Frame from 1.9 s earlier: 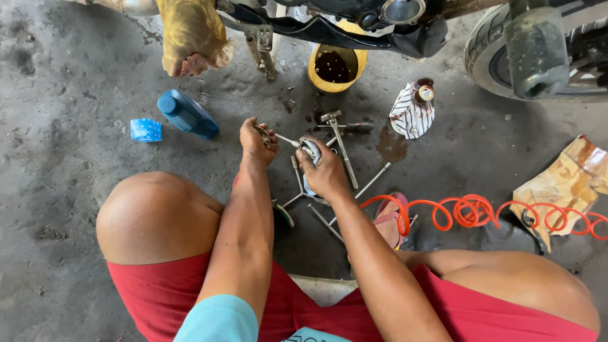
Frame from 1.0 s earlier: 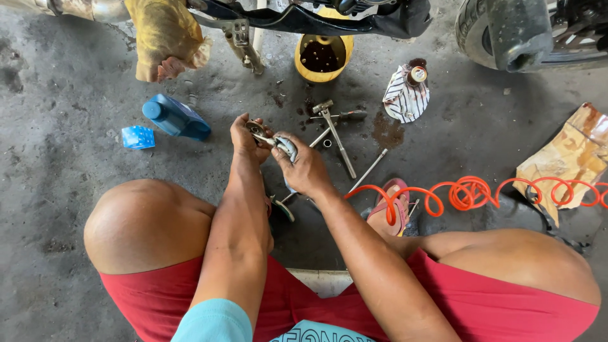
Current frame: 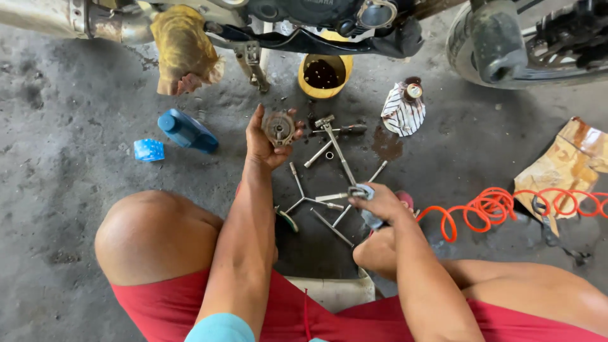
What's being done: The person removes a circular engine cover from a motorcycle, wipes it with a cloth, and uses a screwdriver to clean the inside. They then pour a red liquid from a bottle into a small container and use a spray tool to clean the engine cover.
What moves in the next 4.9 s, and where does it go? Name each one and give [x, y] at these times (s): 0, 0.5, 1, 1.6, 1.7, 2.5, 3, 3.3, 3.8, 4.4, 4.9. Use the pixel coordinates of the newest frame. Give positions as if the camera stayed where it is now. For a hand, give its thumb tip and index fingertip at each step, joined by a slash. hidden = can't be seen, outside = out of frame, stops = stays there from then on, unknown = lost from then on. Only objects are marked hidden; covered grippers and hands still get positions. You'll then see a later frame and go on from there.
round metal engine cover: [278, 128] [319, 132] [333, 147] [303, 120] [295, 103] [307, 134] [310, 130] [317, 127] [321, 143] [332, 145] [326, 153]
air blow gun on orange coiled hose: [353, 194] [406, 235] stops
light blue cloth: [368, 209] [361, 146] [386, 125] [316, 141] [331, 165] [370, 127] [360, 128] [353, 129] [339, 130] [345, 96] [365, 129]
left hand: [260, 105]/[293, 112] [300, 103]/[329, 123] [305, 110]/[346, 139] [296, 93]/[305, 99] [281, 83]/[308, 92] [299, 97]/[307, 118] [286, 83]/[325, 109] [275, 76]/[344, 114] [316, 109]/[328, 131] [304, 93]/[348, 137] [289, 95]/[346, 145]
right hand: [347, 203]/[351, 190] [360, 124]/[368, 116] [415, 100]/[404, 102] [310, 161]/[312, 138] [337, 154]/[324, 156] [379, 134]/[376, 146] [381, 203]/[383, 203] [372, 198]/[375, 196] [344, 132]/[350, 111] [353, 114]/[359, 115] [375, 111]/[373, 118]

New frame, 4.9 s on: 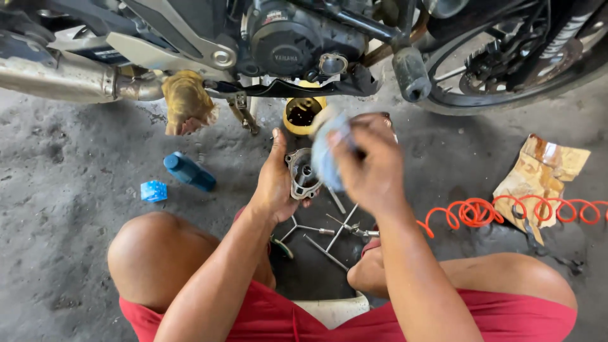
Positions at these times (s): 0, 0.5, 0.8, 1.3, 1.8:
round metal engine cover: [304, 174] [289, 156] [275, 156] [274, 151] [315, 154]
air blow gun on orange coiled hose: [355, 229] [355, 229] [356, 230] [356, 231] [396, 188]
light blue cloth: [329, 150] [307, 165] [317, 208] [365, 201] [405, 196]
left hand: [271, 131]/[320, 166] [268, 126]/[306, 140] [252, 134]/[285, 138] [250, 129]/[288, 132] [300, 125]/[334, 139]
right hand: [334, 136]/[334, 141] [304, 181]/[310, 183] [308, 193]/[313, 198] [368, 235]/[365, 239] [413, 200]/[426, 183]

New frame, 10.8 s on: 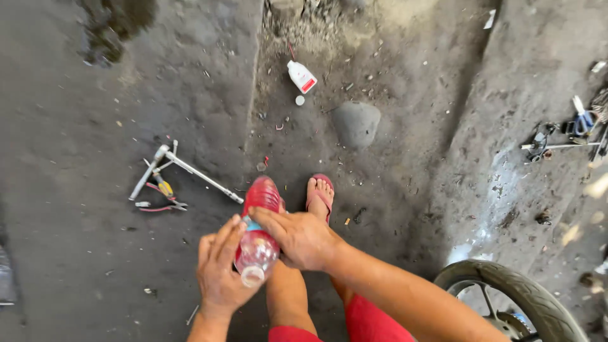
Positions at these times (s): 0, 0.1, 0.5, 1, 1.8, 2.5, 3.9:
light blue cloth: hidden hidden [311, 139] [331, 123] [287, 121] [227, 119] [260, 163]
plastic bottle of red liquid: [258, 228] [252, 204] [233, 158] [229, 144] [224, 140] [234, 143] [230, 267]
white bottle cap: [300, 100] [300, 100] [300, 100] [308, 96] [266, 114] [206, 139] [222, 294]
left hand: [274, 259]/[243, 226] [257, 227]/[242, 198] [245, 170]/[223, 152] [245, 153]/[220, 133] [240, 147]/[219, 126] [247, 151]/[232, 129] [246, 261]/[226, 274]
right hand: [276, 248]/[255, 211] [267, 220]/[248, 186] [301, 116]/[313, 107] [318, 101]/[323, 96] [220, 139]/[217, 132] [235, 141]/[235, 145] [240, 179]/[245, 166]

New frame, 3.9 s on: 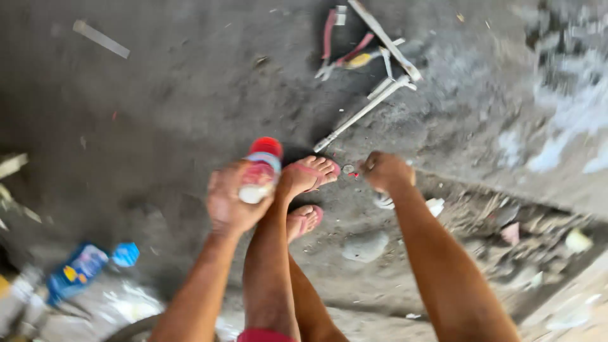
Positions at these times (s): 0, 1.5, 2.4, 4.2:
light blue cloth: [383, 199] [173, 72] [197, 82] hidden
plastic bottle of red liquid: [260, 169] [222, 85] [255, 75] outside
white bottle cap: [251, 194] [211, 81] hidden outside
yellow and black screwdriver: [361, 59] [120, 10] [173, 33] outside
left hand: [271, 191]/[253, 166] [237, 97]/[214, 76] [223, 142]/[223, 144] outside
right hand: [361, 167]/[369, 168] [164, 12]/[169, 20] [180, 39]/[194, 38] unknown

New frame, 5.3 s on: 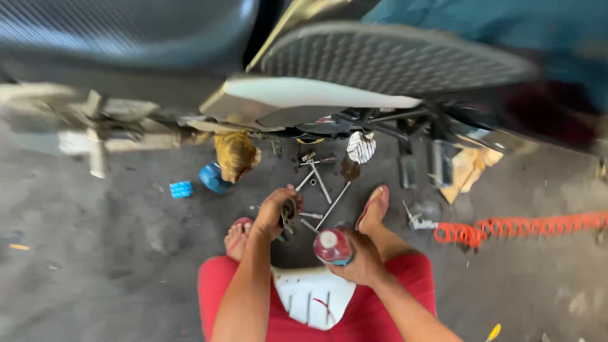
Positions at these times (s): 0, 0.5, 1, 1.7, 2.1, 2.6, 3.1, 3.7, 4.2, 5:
round metal engine cover: [288, 210] [314, 176] [317, 190] [335, 183] [366, 177] [382, 166] [381, 167] [385, 163] [385, 169] [390, 173]
plastic bottle of red liquid: [333, 247] [343, 225] [350, 266] [360, 233] [404, 227] [411, 208] [412, 208] [420, 186] [421, 198] [428, 195]
white bottle cap: [328, 239] [320, 195] [332, 197] [349, 201] [385, 199] [400, 179] [404, 180] [428, 186] [431, 200] [440, 198]
left hand: [293, 191]/[296, 193] [314, 165]/[313, 165] [329, 175]/[325, 168] [325, 173]/[334, 179] [367, 171]/[361, 168] [382, 156]/[385, 157] [385, 161]/[381, 161] [390, 161]/[385, 158] [387, 161]/[390, 164] [395, 163]/[397, 169]
right hand: [329, 264]/[333, 233] [333, 229]/[339, 211] [343, 263]/[354, 241] [350, 233]/[361, 229] [395, 228]/[404, 221] [406, 205]/[411, 204] [408, 207]/[411, 200] [411, 190]/[426, 183] [413, 202]/[426, 194] [418, 198]/[434, 195]

